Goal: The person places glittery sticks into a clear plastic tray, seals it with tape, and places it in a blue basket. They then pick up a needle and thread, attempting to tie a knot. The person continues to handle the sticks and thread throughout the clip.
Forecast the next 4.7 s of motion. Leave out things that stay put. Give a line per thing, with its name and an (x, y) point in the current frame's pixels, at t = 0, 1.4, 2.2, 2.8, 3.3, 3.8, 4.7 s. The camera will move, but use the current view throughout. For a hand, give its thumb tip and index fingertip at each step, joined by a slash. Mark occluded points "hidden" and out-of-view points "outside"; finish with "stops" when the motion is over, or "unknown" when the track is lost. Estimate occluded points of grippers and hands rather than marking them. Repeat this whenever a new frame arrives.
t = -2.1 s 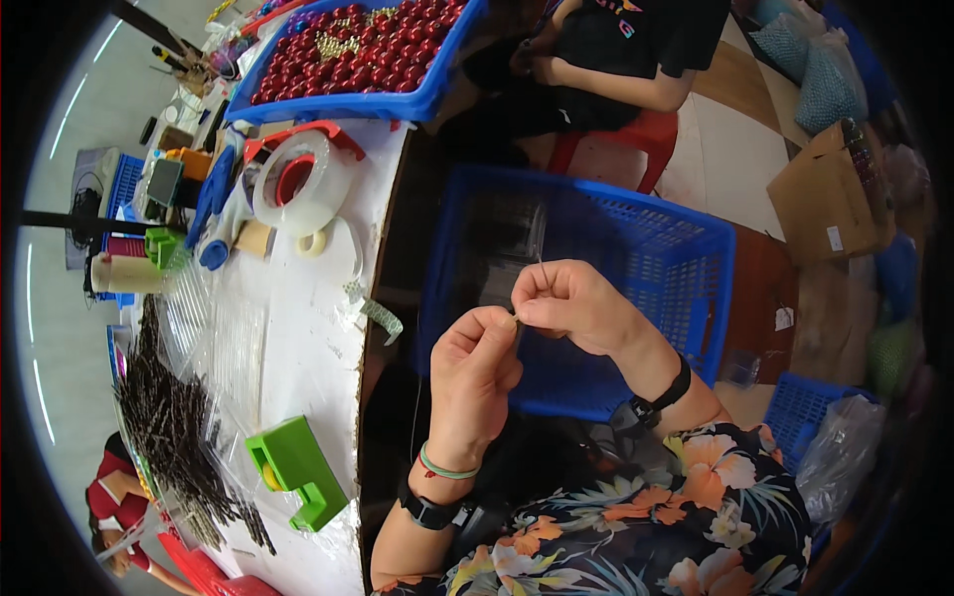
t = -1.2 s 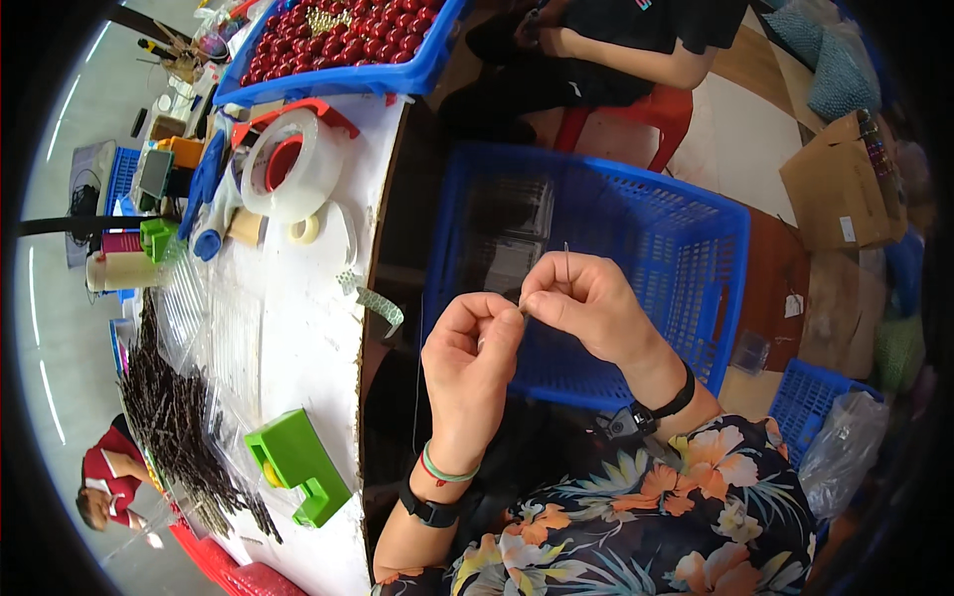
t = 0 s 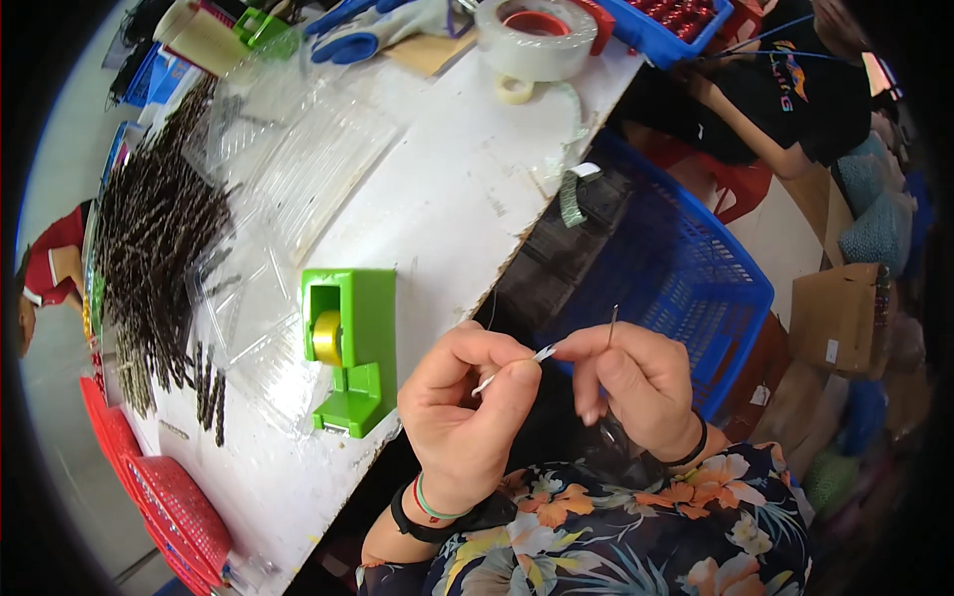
metal needle: (611, 328) (534, 378) (522, 382) (522, 381) (520, 383) (519, 386) (524, 402)
white thread: (534, 359) (491, 386) (486, 381) (488, 381) (491, 380) (490, 379) (463, 392)
left hand: (529, 366)/(522, 360) (484, 389)/(471, 390) (480, 386)/(464, 385) (484, 388)/(465, 387) (486, 387)/(469, 384) (482, 383)/(468, 381) (499, 379)/(492, 371)
right hand: (602, 348)/(555, 344) (546, 408)/(540, 397) (537, 408)/(536, 396) (537, 409)/(537, 394) unknown

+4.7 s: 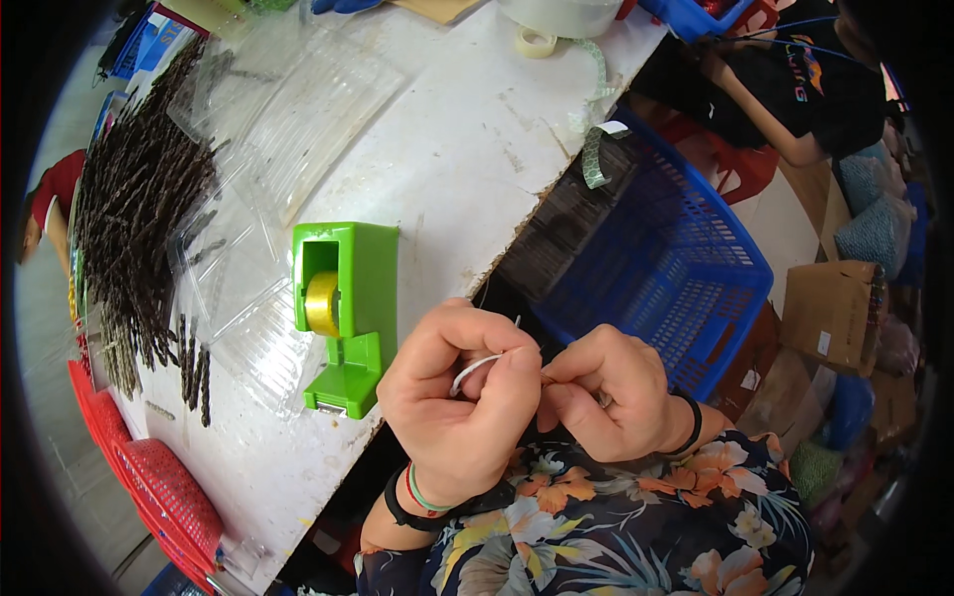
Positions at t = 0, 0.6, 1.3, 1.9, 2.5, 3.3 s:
metal needle: (544, 375) (684, 241) (755, 152) hidden hidden hidden
white thread: (480, 364) (507, 357) (660, 214) (737, 106) hidden hidden
left hand: (524, 349)/(517, 339) (554, 339)/(545, 338) (593, 382)/(591, 300) (491, 427)/(495, 387) (461, 478)/(456, 431) (332, 517)/(314, 504)
right hand: (545, 391)/(551, 378) (555, 377)/(548, 371) (775, 164)/(776, 171) (792, 82)/(801, 97) (719, 96)/(730, 125) (408, 198)/(275, 195)

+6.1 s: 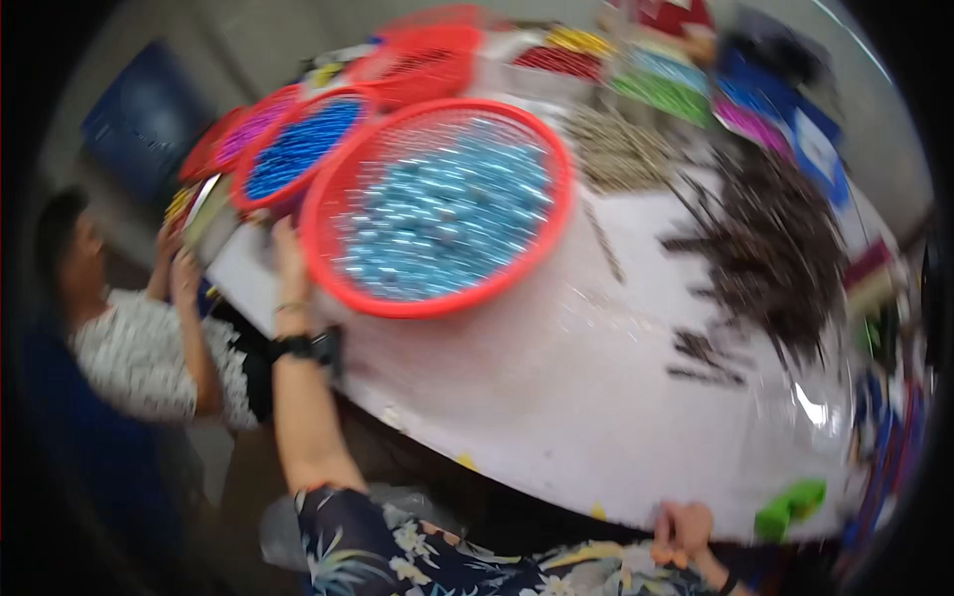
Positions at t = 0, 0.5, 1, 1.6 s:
left hand: (313, 227)/(312, 214) (569, 537)/(569, 480) (575, 516)/(581, 462) (574, 480)/(589, 478)
right hand: (660, 524)/(663, 516) (637, 543)/(661, 548) (664, 515)/(673, 520) (838, 431)/(847, 416)

